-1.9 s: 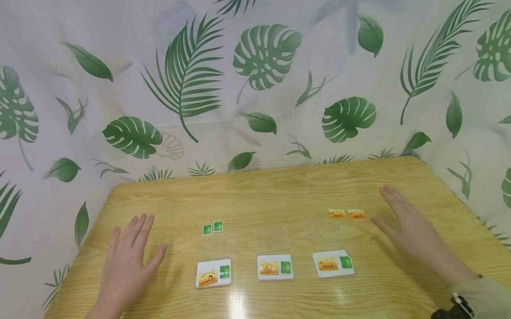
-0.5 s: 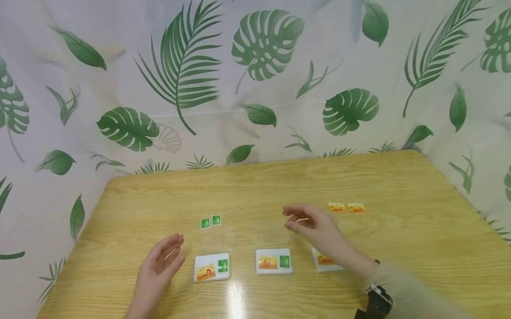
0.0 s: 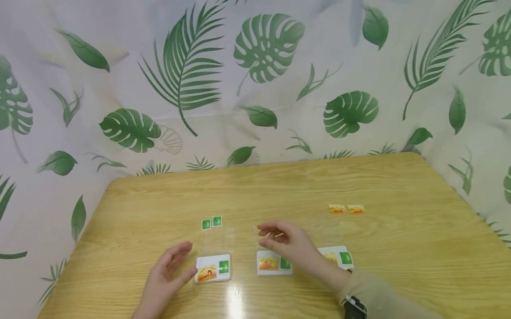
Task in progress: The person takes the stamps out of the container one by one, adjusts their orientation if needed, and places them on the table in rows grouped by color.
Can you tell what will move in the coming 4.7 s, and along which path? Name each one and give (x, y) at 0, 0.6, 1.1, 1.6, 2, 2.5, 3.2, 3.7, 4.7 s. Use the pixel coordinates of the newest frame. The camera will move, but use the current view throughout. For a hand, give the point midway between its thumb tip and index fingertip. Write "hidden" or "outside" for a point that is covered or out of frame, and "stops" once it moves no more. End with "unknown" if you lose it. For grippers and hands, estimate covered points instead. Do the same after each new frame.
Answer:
yellow-orange stamp: (207, 274) (207, 274) (207, 274) (207, 274) (207, 274) (206, 273) (205, 273) (205, 273) (226, 255)
left hand: (207, 248) (215, 257) stops
right hand: (267, 228) (244, 245) (227, 251) (219, 258) (217, 259) (216, 262) (217, 261) (217, 262) (236, 245)

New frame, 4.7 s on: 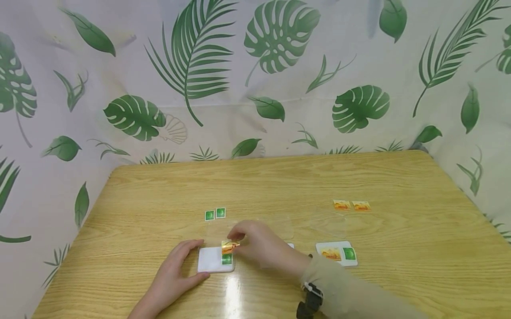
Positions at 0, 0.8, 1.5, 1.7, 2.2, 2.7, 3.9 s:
yellow-orange stamp: (230, 247) (279, 218) (314, 200) (319, 198) (321, 202) (321, 203) hidden
right hand: (241, 238) (286, 212) (317, 195) (322, 194) (324, 197) (324, 199) (316, 195)

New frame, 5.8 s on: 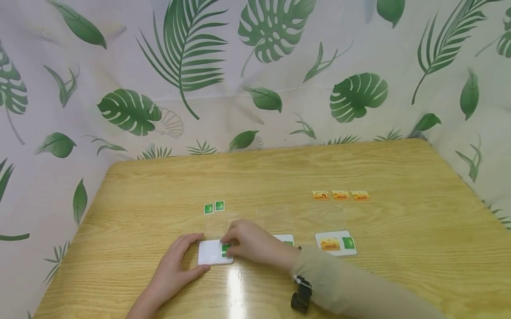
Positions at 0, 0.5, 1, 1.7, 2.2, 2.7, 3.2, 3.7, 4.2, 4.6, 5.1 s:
small green stamp: (226, 251) (227, 250) (227, 249) (229, 242) (235, 216) (234, 202) (231, 205) stops
right hand: (235, 241) (234, 243) (234, 244) (236, 236) (242, 212) (242, 199) (239, 202) (238, 202) (239, 204) (246, 214) (262, 224)

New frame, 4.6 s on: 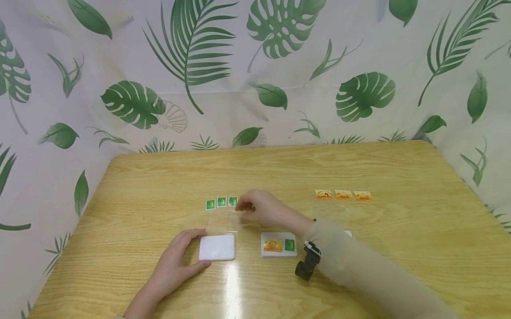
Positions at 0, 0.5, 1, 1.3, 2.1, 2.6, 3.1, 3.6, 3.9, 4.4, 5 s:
yellow-orange stamp: (273, 245) (273, 245) (273, 245) (273, 245) (273, 245) (273, 245) (273, 245) (273, 244) (273, 243) (277, 236) (288, 213)
right hand: (248, 211) (264, 221) (275, 229) (279, 232) (280, 237) (281, 237) (281, 237) (281, 237) (281, 236) (285, 228) (295, 209)

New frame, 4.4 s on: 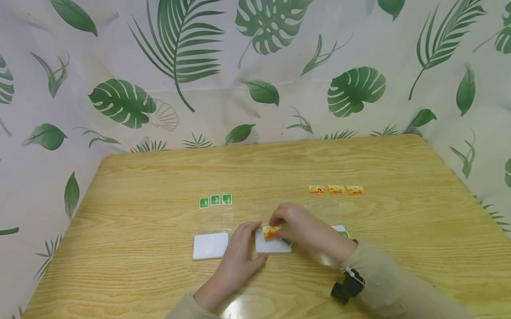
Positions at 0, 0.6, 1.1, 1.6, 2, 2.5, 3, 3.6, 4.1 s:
yellow-orange stamp: (271, 233) (281, 210) (293, 196) (295, 190) stops
right hand: (279, 225) (288, 205) (298, 191) (301, 187) (301, 186) (301, 187) (302, 186) (302, 185) (292, 208)

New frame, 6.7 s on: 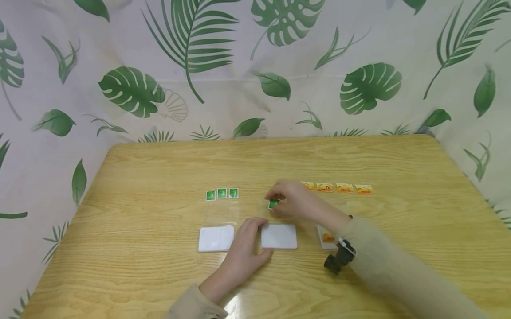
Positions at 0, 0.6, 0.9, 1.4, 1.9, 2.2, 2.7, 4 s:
small green stamp: (274, 204) (254, 191) (249, 190) stops
right hand: (276, 202) (258, 188) (253, 189) (251, 190) (251, 190) (253, 186) (264, 186) (310, 195)

